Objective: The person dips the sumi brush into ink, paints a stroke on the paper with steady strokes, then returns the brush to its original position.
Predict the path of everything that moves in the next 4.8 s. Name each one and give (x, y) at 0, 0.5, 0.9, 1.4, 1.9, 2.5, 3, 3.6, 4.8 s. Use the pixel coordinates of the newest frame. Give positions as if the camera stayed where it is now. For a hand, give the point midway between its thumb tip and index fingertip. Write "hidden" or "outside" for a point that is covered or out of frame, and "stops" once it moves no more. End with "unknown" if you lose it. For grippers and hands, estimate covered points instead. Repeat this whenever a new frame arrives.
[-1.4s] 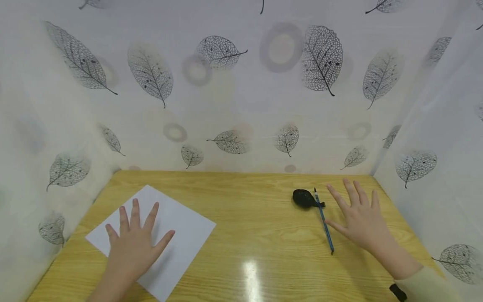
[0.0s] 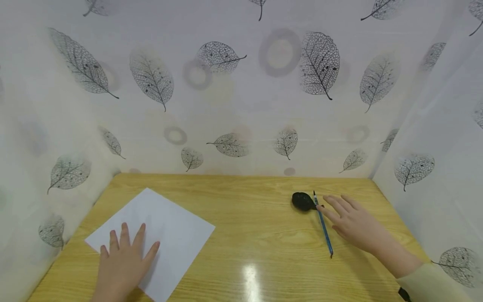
white sheet of paper: (151, 236) (151, 236) (151, 236) (152, 236) (156, 235) (167, 234) (174, 233) (182, 232) (202, 229)
blue-handled sumi brush: (323, 223) (323, 223) (323, 223) (323, 223) (323, 223) (322, 223) (319, 222) (316, 220) (311, 213)
left hand: (150, 234) (152, 238) (153, 243) (156, 244) (160, 246) (168, 245) (175, 244) (184, 244) (203, 244)
right hand: (322, 216) (326, 220) (325, 222) (323, 226) (323, 226) (321, 226) (321, 226) (317, 222) (312, 213)

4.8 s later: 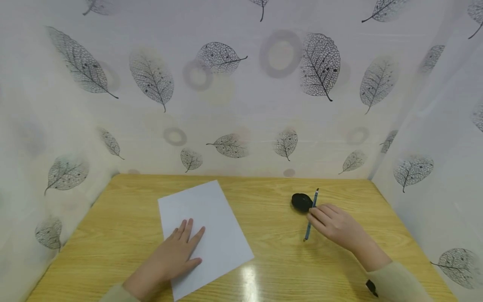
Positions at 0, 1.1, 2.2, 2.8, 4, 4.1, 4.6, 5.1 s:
white sheet of paper: (202, 231) (219, 228) (234, 225) (243, 225) stops
blue-handled sumi brush: (312, 214) (314, 207) (325, 195) (330, 192) (328, 192) (329, 193) (330, 193) (333, 193)
left hand: (203, 245) (216, 242) (231, 240) (242, 241) (240, 244) (238, 244) (231, 250) (226, 252)
right hand: (312, 215) (314, 206) (322, 194) (327, 192) (325, 193) (326, 193) (330, 193) (333, 193)

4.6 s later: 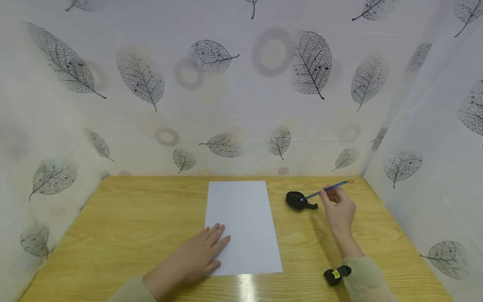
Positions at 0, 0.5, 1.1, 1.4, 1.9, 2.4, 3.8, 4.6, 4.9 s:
blue-handled sumi brush: (324, 191) (326, 191) (333, 192) (335, 192) (338, 192) (340, 193) (341, 194) (342, 193) (339, 191)
right hand: (323, 191) (327, 190) (333, 190) (334, 190) (338, 191) (340, 192) (340, 192) (342, 191) (338, 188)

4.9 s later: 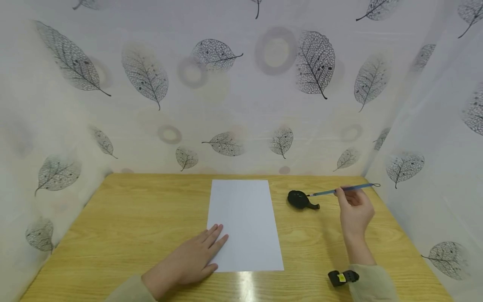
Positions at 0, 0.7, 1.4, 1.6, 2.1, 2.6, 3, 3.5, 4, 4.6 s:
blue-handled sumi brush: (340, 190) (334, 187) (322, 186) (317, 186) (307, 187) (294, 187) (284, 190) (272, 192) (264, 194) (256, 197)
right hand: (340, 188) (331, 185) (320, 184) (316, 184) (305, 185) (293, 186) (283, 188) (271, 191) (262, 193) (254, 195)

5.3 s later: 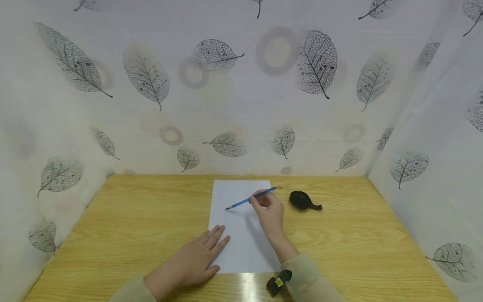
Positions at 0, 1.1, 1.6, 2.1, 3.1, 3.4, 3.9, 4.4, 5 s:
blue-handled sumi brush: (253, 198) (252, 200) (252, 200) (253, 200) (259, 199) (262, 199) (268, 199) (276, 200) (283, 200)
right hand: (251, 197) (250, 200) (250, 200) (250, 200) (257, 199) (260, 199) (266, 199) (274, 199) (281, 199)

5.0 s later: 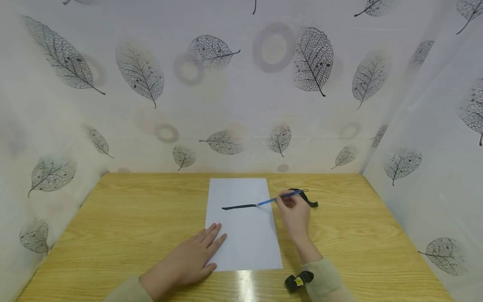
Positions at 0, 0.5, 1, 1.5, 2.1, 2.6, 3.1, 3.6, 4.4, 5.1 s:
blue-handled sumi brush: (279, 198) (282, 198) (284, 198) (284, 198) (283, 197) (284, 193) (287, 189) (291, 186) (297, 190) (297, 196)
right hand: (277, 197) (281, 197) (282, 197) (282, 198) (279, 195) (281, 192) (284, 189) (287, 187) (293, 188) (294, 192)

